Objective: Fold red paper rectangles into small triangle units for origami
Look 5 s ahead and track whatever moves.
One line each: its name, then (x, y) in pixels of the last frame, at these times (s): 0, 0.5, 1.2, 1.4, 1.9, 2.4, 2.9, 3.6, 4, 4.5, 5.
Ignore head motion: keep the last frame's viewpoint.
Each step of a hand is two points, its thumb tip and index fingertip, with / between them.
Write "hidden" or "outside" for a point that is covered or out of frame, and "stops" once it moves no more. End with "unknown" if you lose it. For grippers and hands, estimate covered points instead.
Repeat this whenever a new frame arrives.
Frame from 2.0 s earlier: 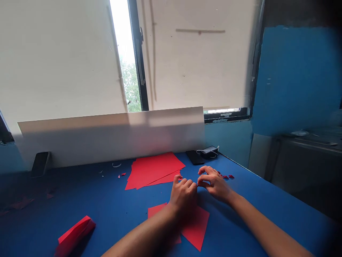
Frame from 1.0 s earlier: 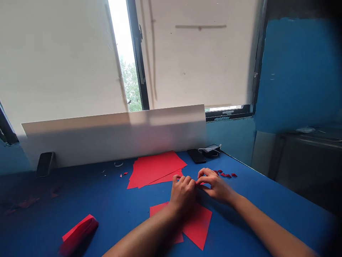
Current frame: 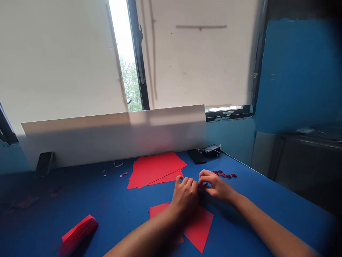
left hand: (196, 188)/(197, 188) (193, 186)/(196, 184) (193, 186)/(195, 188) (193, 184)/(195, 187) (196, 186)/(197, 188) (195, 188)/(196, 191) (197, 186)/(194, 179) (191, 184)/(193, 175) (196, 189)/(198, 180) (191, 181)/(192, 188) (192, 182)/(190, 182)
right hand: (203, 186)/(200, 189) (206, 183)/(205, 186) (210, 176)/(211, 180) (205, 179)/(203, 175) (199, 184)/(201, 188) (204, 178)/(206, 183) (206, 174)/(207, 178) (203, 182)/(199, 176) (201, 178)/(202, 183) (198, 190)/(194, 173) (199, 178)/(206, 177)

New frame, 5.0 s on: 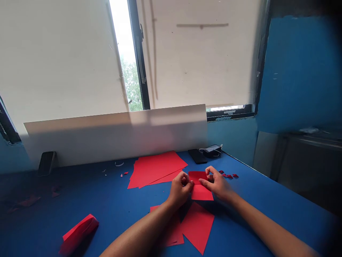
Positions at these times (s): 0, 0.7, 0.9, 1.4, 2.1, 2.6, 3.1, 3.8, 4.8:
creased red paper piece: (200, 186) (195, 180) (197, 178) (199, 181) (200, 188) (196, 183) (198, 188) (203, 184) (198, 193)
left hand: (193, 182)/(191, 182) (193, 185)/(192, 174) (192, 184)/(192, 173) (195, 182)/(197, 180) (197, 183)/(198, 184) (192, 179)/(193, 181) (197, 183)/(198, 184) (194, 179)/(195, 179) (196, 185)/(196, 187)
right hand: (200, 179)/(207, 177) (201, 182)/(198, 174) (202, 181)/(199, 173) (200, 181)/(198, 179) (199, 183)/(199, 184) (205, 176)/(206, 178) (199, 183)/(199, 184) (206, 177)/(206, 179) (201, 185)/(202, 188)

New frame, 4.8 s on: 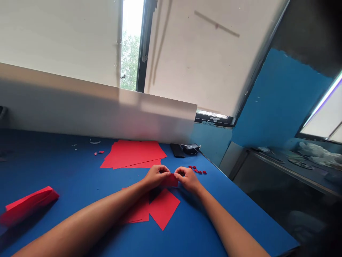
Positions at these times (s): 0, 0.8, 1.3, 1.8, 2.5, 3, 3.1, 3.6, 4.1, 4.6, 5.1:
creased red paper piece: (170, 181) (169, 179) (171, 180) (182, 172) (171, 178) (173, 178) (172, 178) (176, 170) (173, 176) stops
left hand: (171, 173)/(170, 176) (170, 172)/(169, 175) (171, 173)/(170, 175) (171, 172)/(169, 176) (172, 173)/(172, 176) (170, 173)/(172, 175) (170, 173)/(172, 175) (169, 167)/(169, 163) (173, 174)/(174, 174) (171, 172)/(172, 173) (171, 170)/(170, 172)
right hand: (175, 174)/(175, 177) (176, 174)/(176, 176) (173, 175)/(173, 175) (184, 168)/(183, 171) (174, 174)/(173, 175) (179, 172)/(178, 173) (180, 171)/(179, 173) (182, 168)/(181, 169) (175, 173)/(174, 173) (178, 174)/(177, 175) (181, 168)/(179, 168)

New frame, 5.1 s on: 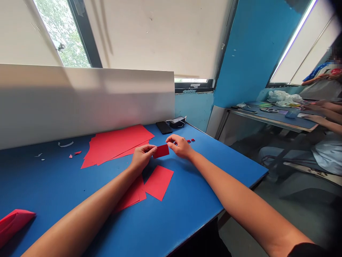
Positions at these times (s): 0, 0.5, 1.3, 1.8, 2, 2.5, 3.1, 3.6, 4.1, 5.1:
creased red paper piece: (161, 151) (161, 156) (162, 146) (158, 155) (157, 162) (146, 165) (147, 165) (149, 170) (157, 158) (141, 166)
left hand: (158, 148)/(158, 150) (161, 150)/(160, 153) (159, 147)/(157, 154) (159, 155)/(149, 161) (154, 161)/(150, 161) (138, 164)/(137, 163) (145, 165)/(146, 162) (147, 167)/(150, 166) (136, 161)/(138, 162) (133, 161)/(133, 168)
right hand: (169, 143)/(167, 144) (163, 150)/(162, 152) (159, 156)/(157, 141) (160, 146)/(156, 146) (155, 152)/(155, 143) (153, 158)/(154, 151) (152, 161)/(148, 160) (151, 165)/(150, 168) (158, 153)/(158, 156) (156, 157)/(155, 151)

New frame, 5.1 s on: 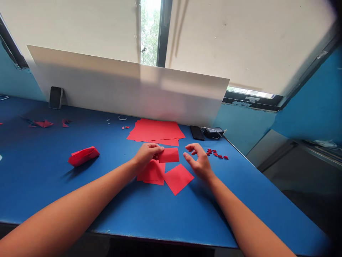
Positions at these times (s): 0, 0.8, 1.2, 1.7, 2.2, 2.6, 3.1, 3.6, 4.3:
creased red paper piece: (169, 156) (179, 158) (178, 171) (175, 175) (175, 177) (176, 174) stops
left hand: (165, 149)/(163, 154) (172, 157)/(173, 151) (167, 165)/(176, 151) (174, 163)/(173, 168) (174, 165)/(172, 169) (173, 163)/(174, 167) (173, 163)/(172, 167) (175, 161)/(173, 167) (177, 161)/(174, 165)
right hand: (184, 155)/(185, 149) (178, 157)/(186, 165) (178, 160)/(177, 153) (177, 161)/(175, 162) (176, 162)/(176, 159) (176, 160)/(179, 160) (176, 160)/(176, 158) (177, 160)/(179, 158) (177, 159)/(180, 154)

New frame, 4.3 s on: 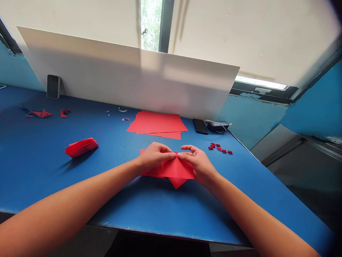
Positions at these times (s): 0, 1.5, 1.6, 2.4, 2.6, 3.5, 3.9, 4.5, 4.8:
creased red paper piece: (177, 167) (178, 153) (178, 153) (169, 145) (167, 142) (173, 143) (178, 131) stops
red paper square: (177, 183) (177, 183) (177, 183) (177, 183) (177, 183) (179, 171) (189, 166) (179, 149) (181, 147)
left hand: (178, 154)/(175, 159) (178, 150)/(176, 157) (178, 149)/(175, 157) (179, 152)/(173, 160) (176, 148)/(173, 154) (177, 150)/(175, 146) (170, 143)/(172, 141) (176, 144)/(176, 151) (173, 146)/(176, 144)
right hand: (179, 153)/(182, 147) (183, 147)/(188, 144) (184, 147)/(189, 144) (183, 148)/(191, 137) (188, 144)/(196, 135) (178, 178)/(174, 157) (186, 161)/(194, 161) (185, 149)/(185, 149) (187, 148)/(185, 147)

